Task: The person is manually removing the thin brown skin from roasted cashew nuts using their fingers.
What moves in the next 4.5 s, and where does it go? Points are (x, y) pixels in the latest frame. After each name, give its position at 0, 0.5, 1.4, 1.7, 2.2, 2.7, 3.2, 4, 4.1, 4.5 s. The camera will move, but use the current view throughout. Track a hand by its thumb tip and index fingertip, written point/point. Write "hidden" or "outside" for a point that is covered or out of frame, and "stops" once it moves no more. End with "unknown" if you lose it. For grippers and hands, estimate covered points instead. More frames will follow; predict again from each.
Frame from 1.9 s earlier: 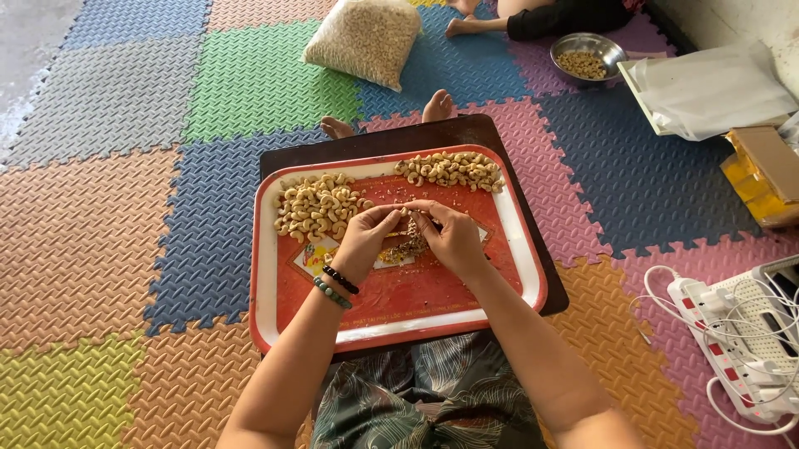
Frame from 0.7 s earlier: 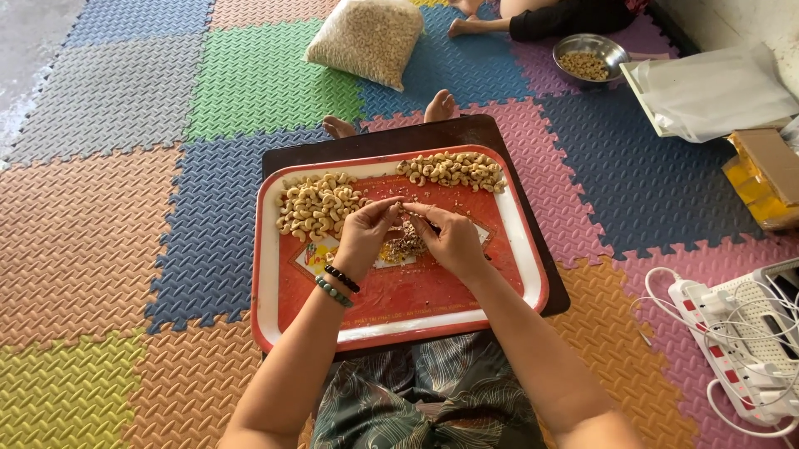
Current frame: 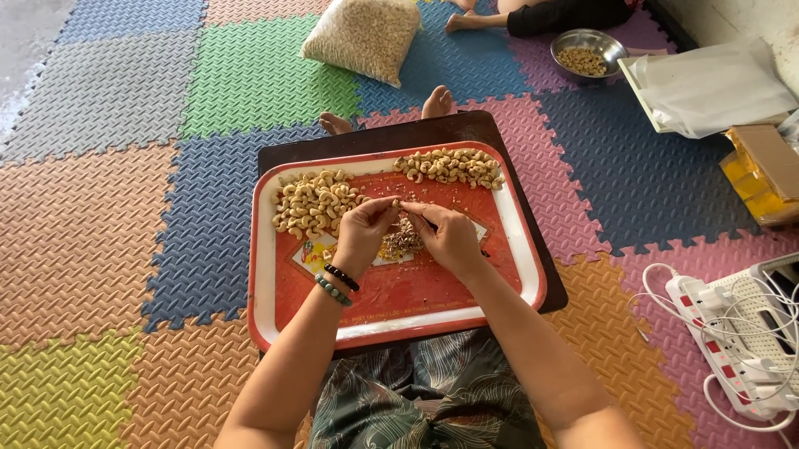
right hand: (408, 216)/(398, 208) (413, 212)/(405, 206) (410, 215)/(403, 198) (408, 214)/(403, 198) (406, 216)/(402, 198) (405, 218)/(402, 201) (409, 217)/(400, 202) (423, 211)/(414, 198) (417, 212)/(408, 194) (413, 214)/(405, 203)

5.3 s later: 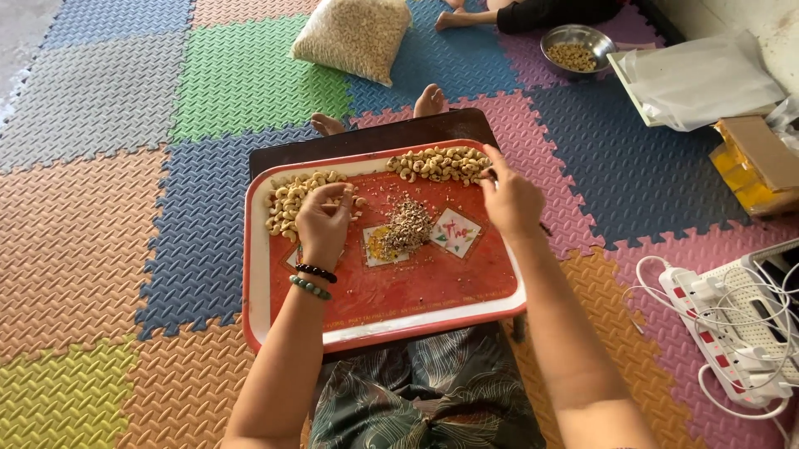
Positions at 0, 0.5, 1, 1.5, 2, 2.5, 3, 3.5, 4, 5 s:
small dark-handled peeling knife: (506, 192) (459, 198) (428, 202) (421, 217) stops
cashew nut: (484, 172) (434, 200) (396, 200) (390, 197) stops
left hand: (349, 192)/(345, 185) (396, 211)/(399, 202) (388, 206)/(392, 193) (387, 204)/(389, 187) (387, 203)/(389, 185) (388, 207)/(389, 192) (389, 205)/(392, 198) (387, 204)/(388, 188) (387, 206)/(389, 195) (387, 207)/(385, 190)
right hand: (487, 172)/(486, 143) (443, 197)/(435, 165) (408, 194)/(400, 174) (399, 210)/(393, 188) (400, 210)/(393, 186) (398, 210)/(391, 190) (399, 210)/(390, 191) (398, 212)/(393, 195) stops

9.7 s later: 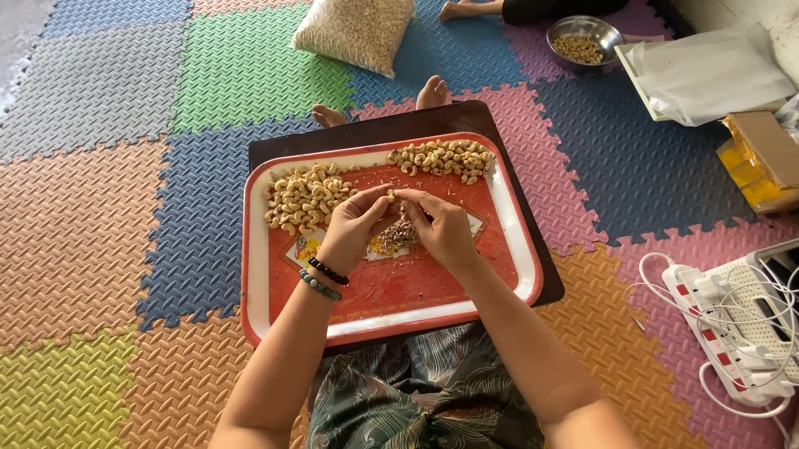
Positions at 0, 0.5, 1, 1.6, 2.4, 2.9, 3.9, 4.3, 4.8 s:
small dark-handled peeling knife: (426, 216) (424, 217) (424, 216) (426, 216) (424, 214) (423, 217) (477, 175) (459, 180) (433, 196)
cashew nut: hidden hidden hidden hidden hidden hidden (470, 174) (439, 179) (391, 197)
left hand: (383, 200)/(387, 187) (382, 201)/(388, 190) (382, 200)/(389, 189) (387, 205)/(390, 189) (393, 209)/(384, 187) (386, 206)/(387, 191) (364, 197)/(379, 189) (392, 206)/(396, 188) (386, 200)/(389, 184)
right hand: (402, 203)/(393, 193) (403, 206)/(394, 195) (403, 206)/(392, 194) (404, 205)/(397, 197) (402, 208)/(394, 193) (401, 209)/(394, 196) (467, 179)/(463, 147) (436, 187)/(444, 150) (410, 192)/(410, 168)

